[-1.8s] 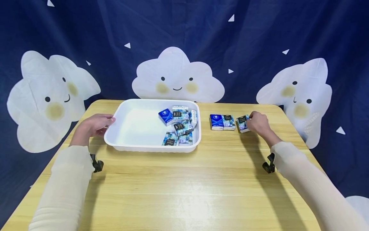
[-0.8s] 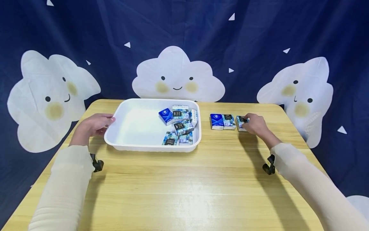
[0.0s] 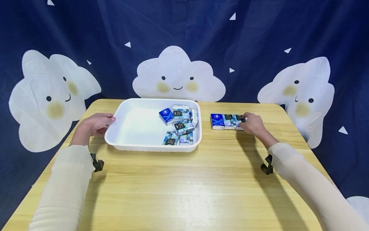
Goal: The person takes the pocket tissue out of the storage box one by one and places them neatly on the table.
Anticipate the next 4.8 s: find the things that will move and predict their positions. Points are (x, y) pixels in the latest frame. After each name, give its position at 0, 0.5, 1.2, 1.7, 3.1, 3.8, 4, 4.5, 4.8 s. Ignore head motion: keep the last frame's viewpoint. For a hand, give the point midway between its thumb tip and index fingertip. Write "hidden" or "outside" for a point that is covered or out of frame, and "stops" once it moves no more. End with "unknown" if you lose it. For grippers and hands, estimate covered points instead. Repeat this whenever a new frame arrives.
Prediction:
right hand: (242, 121) (241, 121) (241, 121) (242, 118) (201, 114) (183, 124) (180, 126) (180, 128) (180, 129)

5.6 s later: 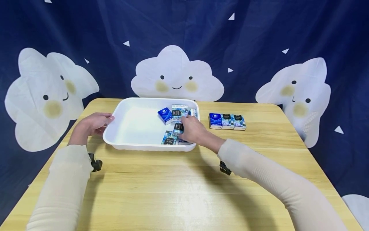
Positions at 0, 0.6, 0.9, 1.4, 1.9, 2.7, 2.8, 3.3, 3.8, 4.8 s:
blue-green tissue pack with black label: (180, 128) (179, 129) (179, 129) (181, 128) (180, 128) (181, 127) (182, 126) (191, 114) (209, 108) (252, 114)
right hand: (179, 131) (178, 132) (179, 133) (180, 126) (178, 125) (181, 124) (182, 122) (192, 110) (210, 103) (256, 110)

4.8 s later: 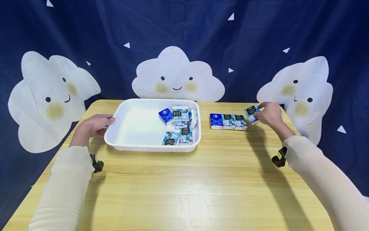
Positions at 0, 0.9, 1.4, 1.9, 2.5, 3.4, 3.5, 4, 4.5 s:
blue-green tissue pack with black label: (253, 114) (254, 124) (254, 124) (252, 123) stops
right hand: (257, 110) (259, 120) (257, 123) (254, 122) (253, 121) (253, 117) (251, 115) (231, 109) (200, 113)

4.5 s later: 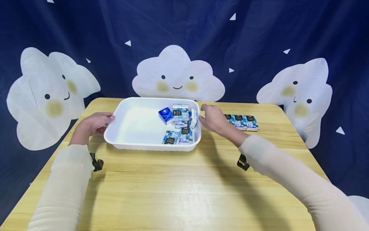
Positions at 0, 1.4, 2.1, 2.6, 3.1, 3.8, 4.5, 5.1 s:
blue-green tissue pack with black label: (171, 138) (168, 138) (165, 138) (163, 138) (163, 138) (163, 131) (180, 110) (215, 102)
right hand: (200, 113) (169, 135) (170, 136) (165, 135) (164, 138) (165, 133) (180, 110) (216, 104)

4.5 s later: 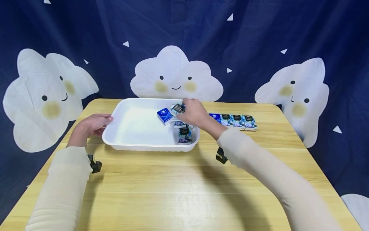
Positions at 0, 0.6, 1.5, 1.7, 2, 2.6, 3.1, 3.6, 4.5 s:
blue-green tissue pack with black label: (179, 110) (214, 103) (251, 109) (256, 111) (258, 116) (260, 120) (260, 122) (260, 122) hidden
right hand: (179, 110) (214, 104) (252, 112) (257, 114) (259, 118) (260, 121) (259, 123) (259, 125) (253, 113)

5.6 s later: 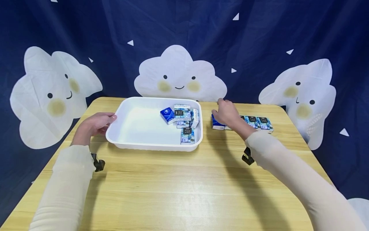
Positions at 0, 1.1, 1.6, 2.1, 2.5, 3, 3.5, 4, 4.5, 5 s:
blue-green tissue pack with black label: (182, 114) (182, 114) (181, 114) (180, 113) (180, 114) (179, 117) (177, 120) (178, 113) (196, 104) (213, 115)
right hand: (215, 107) (181, 114) (179, 121) (178, 117) (178, 116) (175, 117) (174, 117) (176, 113) (194, 107) (211, 114)

